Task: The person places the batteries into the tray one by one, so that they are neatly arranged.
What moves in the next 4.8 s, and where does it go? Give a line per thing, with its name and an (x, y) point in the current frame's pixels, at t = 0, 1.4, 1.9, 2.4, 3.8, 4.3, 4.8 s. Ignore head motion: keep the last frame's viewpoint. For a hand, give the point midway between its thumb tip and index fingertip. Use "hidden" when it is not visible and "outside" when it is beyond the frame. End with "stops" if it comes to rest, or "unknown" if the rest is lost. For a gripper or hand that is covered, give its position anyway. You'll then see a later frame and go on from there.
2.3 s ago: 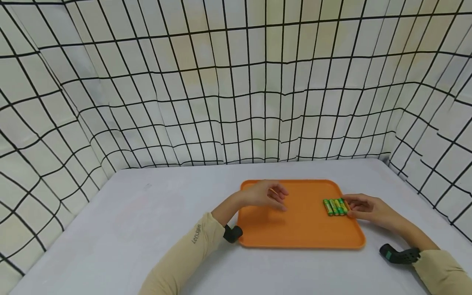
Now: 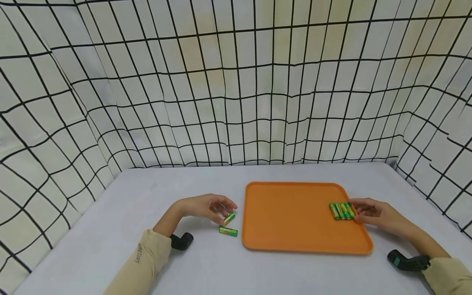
green and yellow battery: (229, 220) (229, 218) (229, 212) (231, 210) (255, 194) (272, 192) (288, 191)
left hand: (221, 216) (221, 219) (221, 214) (223, 210) (246, 196) (263, 193) (280, 192)

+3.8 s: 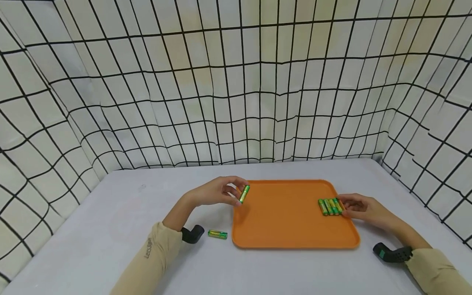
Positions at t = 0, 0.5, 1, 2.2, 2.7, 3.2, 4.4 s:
green and yellow battery: (244, 193) (261, 190) (277, 189) (312, 199) (314, 200) (317, 203) (319, 207)
left hand: (236, 195) (252, 192) (269, 190) (303, 201) (307, 201) (309, 203) (308, 205)

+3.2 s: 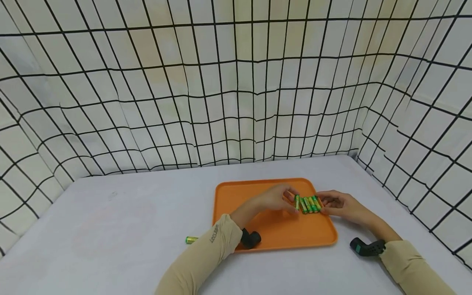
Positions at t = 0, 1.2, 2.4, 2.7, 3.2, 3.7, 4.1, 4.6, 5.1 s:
left hand: (289, 203) (289, 204) (280, 204) (279, 202) (275, 200) (260, 207) (242, 211) (223, 219) (198, 230)

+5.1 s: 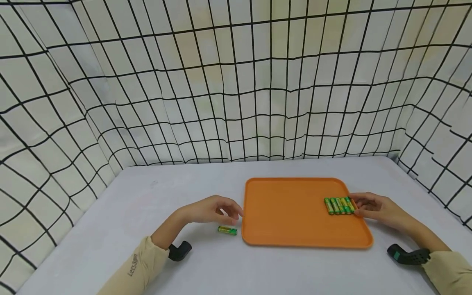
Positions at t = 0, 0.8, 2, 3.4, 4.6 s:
green and yellow battery: (227, 230) (227, 238) (228, 229) (259, 200) (297, 189)
left hand: (230, 219) (220, 238) (220, 226) (249, 198) (285, 188)

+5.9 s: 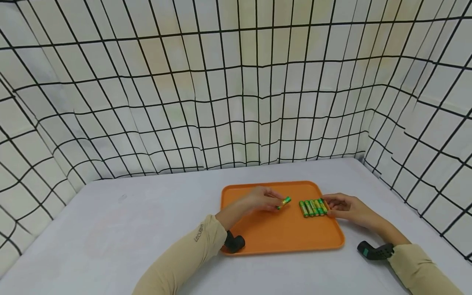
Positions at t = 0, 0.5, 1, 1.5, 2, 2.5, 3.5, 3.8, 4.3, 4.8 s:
green and yellow battery: (284, 202) (288, 205) (296, 209) stops
left hand: (274, 201) (278, 201) (286, 205) (288, 210) (288, 206) (291, 210) (290, 207) (289, 209) (281, 207) (264, 203)

